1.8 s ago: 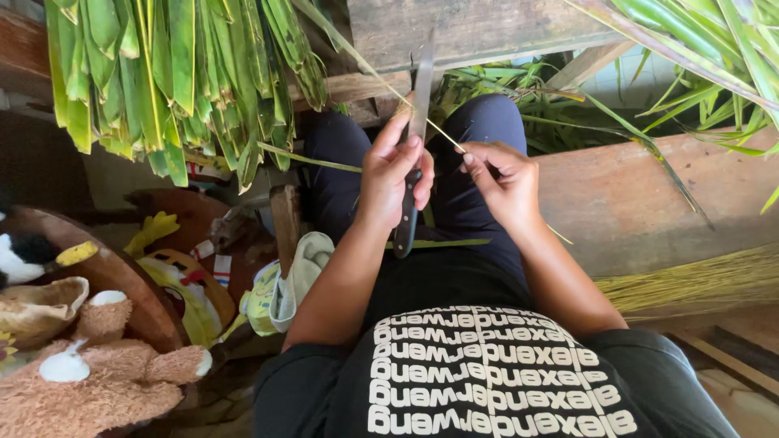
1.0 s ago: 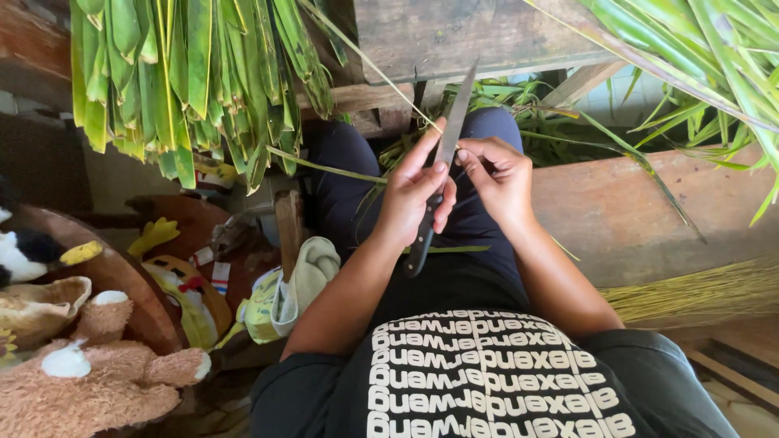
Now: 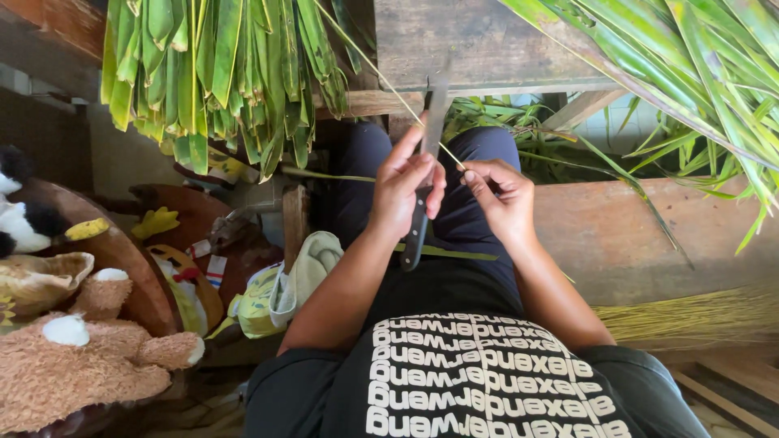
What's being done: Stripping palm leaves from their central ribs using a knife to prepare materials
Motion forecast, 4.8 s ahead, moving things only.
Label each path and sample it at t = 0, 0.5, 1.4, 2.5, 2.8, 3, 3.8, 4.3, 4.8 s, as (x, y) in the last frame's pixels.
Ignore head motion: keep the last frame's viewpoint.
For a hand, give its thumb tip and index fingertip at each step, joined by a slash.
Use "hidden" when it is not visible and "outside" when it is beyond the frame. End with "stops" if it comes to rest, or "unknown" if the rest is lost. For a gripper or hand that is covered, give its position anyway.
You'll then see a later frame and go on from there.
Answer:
black-handled knife: (428, 156) (466, 185) (438, 160) (433, 163) (456, 184) (432, 164) (435, 171) (469, 188) (459, 187)
thin palm leaf rib: (402, 101) (437, 119) (456, 146) (454, 143) (444, 126) (454, 145) (459, 144) (459, 137) (456, 137)
left hand: (429, 157)/(424, 116) (465, 184)/(461, 139) (437, 163)/(434, 124) (433, 162)/(426, 121) (457, 182)/(450, 136) (433, 165)/(423, 121) (436, 163)/(424, 117) (467, 190)/(465, 142) (459, 185)/(459, 141)
right hand: (465, 172)/(460, 167) (472, 167)/(468, 167) (479, 176)/(474, 171) (476, 166)/(475, 162) (478, 164)/(477, 159) (479, 168)/(475, 164) (478, 164)/(476, 159) stops

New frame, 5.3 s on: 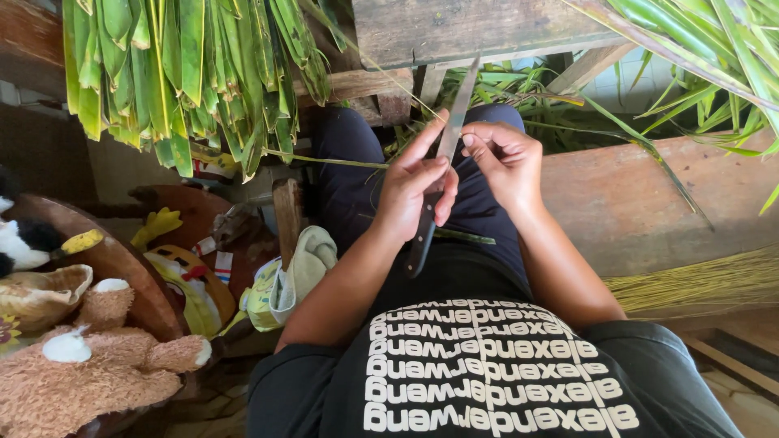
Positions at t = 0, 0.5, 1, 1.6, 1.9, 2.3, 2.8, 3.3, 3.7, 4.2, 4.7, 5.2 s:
black-handled knife: (444, 163) (426, 153) (438, 158) (422, 149) (435, 155) (395, 137) (441, 157) (443, 161) (444, 162) (437, 160) (442, 161) (431, 155)
thin palm leaf rib: (436, 114) (450, 133) (459, 141) (461, 147) (469, 149) (482, 150) (477, 144) stops
left hand: (444, 162)/(440, 114) (425, 149)/(422, 109) (439, 156)/(435, 112) (423, 148)/(416, 105) (435, 153)/(430, 109) (393, 137)/(369, 84) (440, 161)/(434, 110) (444, 160)/(442, 115) (445, 161)/(442, 116) (438, 157)/(434, 115) (443, 159)/(437, 113) (432, 153)/(426, 110)
right hand: (465, 137)/(461, 132) (464, 141)/(459, 138) (452, 138)/(450, 130) (454, 141)/(450, 139) (447, 136)/(446, 132) (458, 135)/(459, 133) (448, 132)/(451, 129) (457, 123)/(455, 126) (455, 123)/(455, 129) stops

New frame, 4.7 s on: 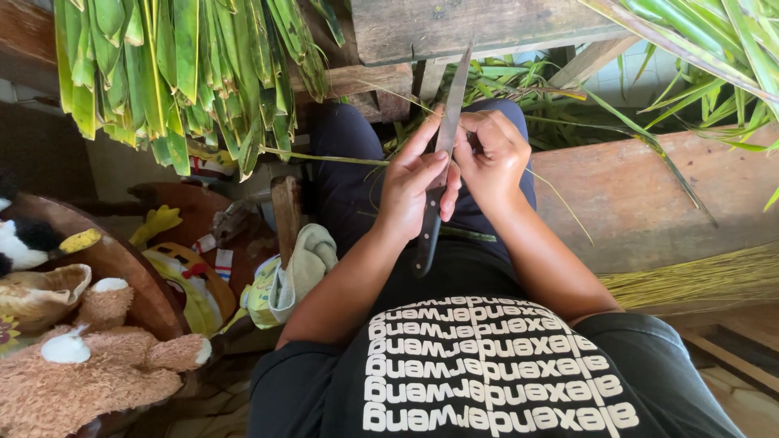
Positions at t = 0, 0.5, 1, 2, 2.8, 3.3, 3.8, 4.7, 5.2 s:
black-handled knife: (443, 157) (432, 151) (417, 142) (393, 125) (405, 133) (428, 147) (434, 156) (374, 115) (478, 114)
thin palm leaf rib: (482, 134) (482, 139) (480, 141) (481, 144) (489, 160) (493, 166) (462, 143) (471, 98) outside
left hand: (444, 155)/(438, 108) (433, 149)/(427, 105) (416, 141)/(409, 98) (392, 127)/(383, 80) (403, 132)/(392, 86) (426, 150)/(420, 104) (434, 157)/(422, 104) (375, 122)/(348, 75) (474, 122)/(492, 80)
right hand: (455, 120)/(454, 121) (453, 124)/(451, 122) (449, 127)/(449, 125) (450, 132)/(448, 118) (427, 123)/(430, 128) (435, 126)/(440, 127) (452, 140)/(450, 146) (467, 102)/(464, 106) outside

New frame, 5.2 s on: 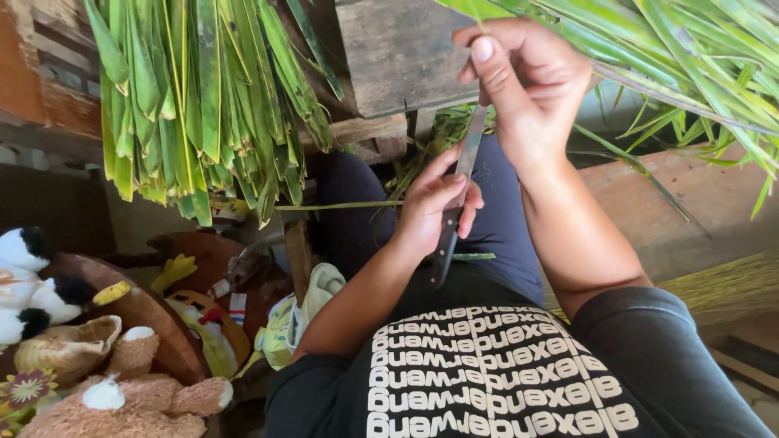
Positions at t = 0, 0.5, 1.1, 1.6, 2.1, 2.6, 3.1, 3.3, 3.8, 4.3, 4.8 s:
black-handled knife: (464, 170) (487, 137) (477, 120) (511, 142) (459, 135) (475, 123) (445, 149) (425, 146) (434, 115) (442, 124) (425, 113)
thin palm leaf rib: (482, 27) (546, 70) (597, 105) (534, 176) (454, 123) (451, 114) outside outside (503, 151) (500, 152) (495, 157)
left hand: (460, 179)/(473, 140) (484, 147)/(498, 115) (479, 143)/(476, 108) (507, 156)/(512, 125) (466, 141)/(460, 120) (469, 153)/(467, 134) (445, 161)/(450, 140) (420, 162)/(427, 142) (432, 116)/(428, 78) (439, 125)/(438, 91) (424, 114)/(423, 81)
right hand: (478, 47)/(466, 41) outside (756, 77)/(739, 66) (590, 169)/(587, 168) (535, 163)/(509, 189) (427, 81)/(427, 52) (455, 36)/(438, 24) (486, 30)/(473, 17) (456, 117)/(443, 106) (458, 120)/(448, 119) (459, 126)/(448, 124)

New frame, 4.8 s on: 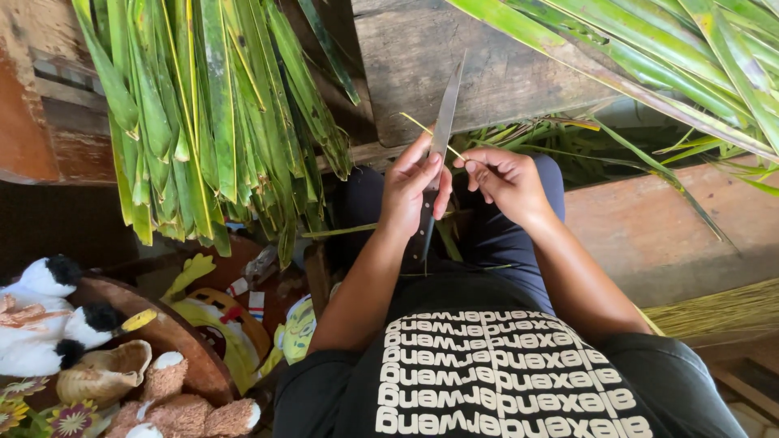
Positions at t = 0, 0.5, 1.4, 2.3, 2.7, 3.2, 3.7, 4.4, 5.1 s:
black-handled knife: (437, 156) (434, 152) (463, 170) (424, 150) (448, 165) (329, 146) (341, 189) (361, 202) (359, 185)
thin palm leaf rib: (511, 201) (510, 198) (520, 200) (513, 199) (525, 210) (568, 185) (467, 101) (428, 101) hidden
left hand: (435, 157)/(434, 122) (430, 153)/(428, 122) (465, 168)/(463, 123) (425, 145)/(418, 107) (450, 157)/(446, 118) (332, 154)/(320, 125) (362, 200)/(359, 195) (378, 197)/(376, 190) (364, 184)/(365, 177)
right hand: (473, 166)/(461, 164) (471, 164)/(459, 163) (475, 156)/(463, 155) (485, 165)/(473, 167) (478, 167)/(467, 167) (412, 183)/(400, 183) (378, 197)/(375, 205) (403, 168)/(405, 173) (373, 146)/(374, 167)

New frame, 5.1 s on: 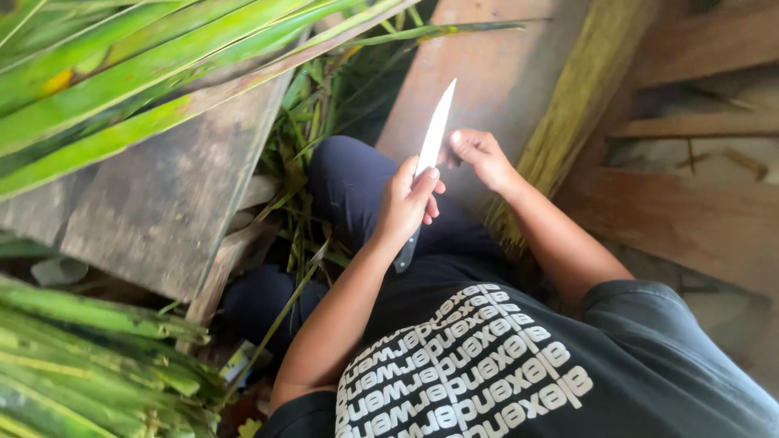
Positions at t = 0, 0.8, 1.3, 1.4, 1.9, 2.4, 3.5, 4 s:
black-handled knife: (425, 173) (438, 178) (380, 157) (364, 164) (334, 170) (326, 172) (366, 148) (352, 154)
left hand: (433, 172)/(430, 165) (419, 173)/(417, 154) (388, 168)/(392, 163) (375, 170)/(374, 157) (349, 184)/(323, 153) (340, 182)/(313, 154) (380, 160)/(360, 136) (363, 165)/(343, 142)
right hand: (449, 134)/(441, 156) (457, 143)/(461, 159) (421, 93)/(406, 113) (387, 119)/(381, 116) (331, 155)/(337, 108) (364, 138)/(374, 101) (370, 129)/(371, 110) (360, 121)/(368, 108)

